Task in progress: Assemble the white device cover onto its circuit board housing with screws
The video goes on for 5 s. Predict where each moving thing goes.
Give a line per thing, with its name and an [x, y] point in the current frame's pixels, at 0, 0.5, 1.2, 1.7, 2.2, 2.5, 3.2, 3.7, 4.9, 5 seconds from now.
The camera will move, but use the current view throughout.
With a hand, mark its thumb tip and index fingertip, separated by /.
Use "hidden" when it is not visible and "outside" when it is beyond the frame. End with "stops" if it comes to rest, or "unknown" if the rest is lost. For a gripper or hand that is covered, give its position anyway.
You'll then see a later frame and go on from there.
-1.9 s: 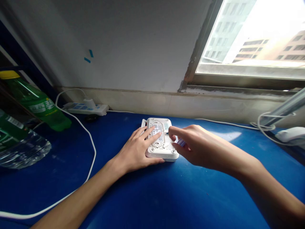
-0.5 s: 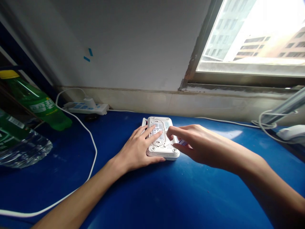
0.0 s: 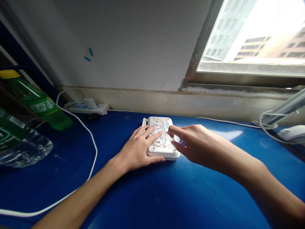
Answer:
right hand: [176, 143]/[171, 138] [180, 145]/[171, 142] [178, 144]/[172, 142] [175, 143]/[177, 140] [180, 145]/[172, 142] [173, 141]/[175, 137] [171, 140]/[175, 143] [171, 141]/[165, 141] [171, 140]/[166, 138] [173, 138]/[165, 137]

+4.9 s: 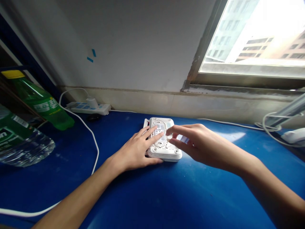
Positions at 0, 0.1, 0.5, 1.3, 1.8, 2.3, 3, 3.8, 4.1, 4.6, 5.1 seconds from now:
right hand: [173, 142]/[169, 139] [175, 139]/[168, 138] [176, 140]/[169, 138] [175, 139]/[165, 134] [178, 140]/[165, 131] [182, 144]/[164, 130] [179, 139]/[166, 134] [179, 139]/[166, 135] [175, 142]/[164, 134] [178, 138]/[165, 132] [183, 142]/[163, 132]

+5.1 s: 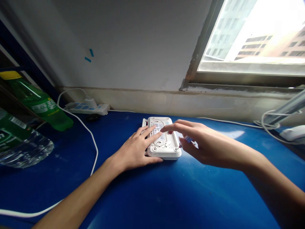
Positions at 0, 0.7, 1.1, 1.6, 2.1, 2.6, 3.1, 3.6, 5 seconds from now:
right hand: [182, 141]/[161, 131] [178, 138]/[166, 133] [177, 139]/[165, 134] [182, 144]/[163, 132] [177, 144]/[167, 136] [174, 139]/[169, 137] [176, 137]/[167, 133] [179, 139]/[165, 131] [175, 138]/[166, 134]

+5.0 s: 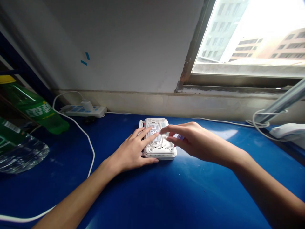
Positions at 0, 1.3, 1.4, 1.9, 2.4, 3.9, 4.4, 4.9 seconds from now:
clear purple screwdriver handle: [180, 137] [177, 138] [178, 138] [178, 137] [177, 137] [180, 136] [184, 132] [188, 122]
metal screwdriver shaft with red collar: hidden hidden hidden hidden hidden [173, 146] [176, 143] [170, 138]
right hand: [170, 139]/[161, 135] [177, 145]/[155, 126] [172, 145]/[157, 132] [171, 145]/[160, 135] [167, 143]/[161, 136] [172, 143]/[164, 128] [174, 139]/[168, 126] [174, 133]/[174, 115]

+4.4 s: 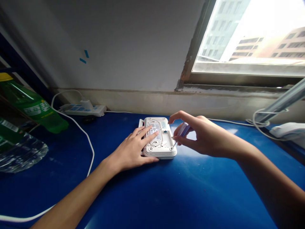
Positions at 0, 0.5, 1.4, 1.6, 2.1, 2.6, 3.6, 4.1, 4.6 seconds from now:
clear purple screwdriver handle: [185, 131] [189, 121] [204, 120] [225, 124] [229, 126] [226, 129] [215, 126] [210, 126] [212, 125]
metal screwdriver shaft with red collar: [176, 142] [171, 138] [182, 133] [200, 130] [210, 134] [214, 139] [196, 133] [194, 134] [197, 135]
small black screw: hidden [163, 146] [161, 147] [163, 146] [183, 139] [184, 141] [186, 144] stops
right hand: [175, 138]/[169, 125] [175, 132]/[174, 114] [188, 126]/[192, 112] [208, 122]/[215, 114] [216, 123]/[218, 117] [213, 129]/[215, 119] [207, 128]/[209, 123] [199, 127]/[205, 122] [203, 124]/[205, 123]

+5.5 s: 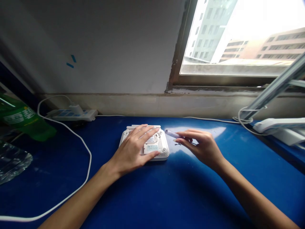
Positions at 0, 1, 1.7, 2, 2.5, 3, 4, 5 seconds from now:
white perforated router housing: [144, 143] [144, 143] [144, 143] [144, 143] [144, 143] [144, 143] [144, 143] [143, 153]
clear purple screwdriver handle: [173, 134] [151, 139] [155, 143] [156, 143] [158, 146] [159, 145] [179, 142] [189, 145]
metal screwdriver shaft with red collar: hidden [170, 138] [181, 133] [183, 133] [178, 143] [179, 142] [188, 125] [174, 144]
left hand: [157, 153]/[159, 129] [149, 142]/[156, 135] [152, 146]/[156, 142] [153, 147]/[156, 141] [158, 151]/[158, 140] [158, 147]/[156, 139] [151, 139]/[151, 133] [145, 176]/[156, 138]
right hand: [176, 140]/[175, 136] [178, 142]/[172, 139] [179, 133]/[181, 133] [180, 135]/[181, 134] [171, 146]/[175, 145] [173, 146]/[169, 141] [185, 127]/[180, 130] [180, 147]/[177, 147]

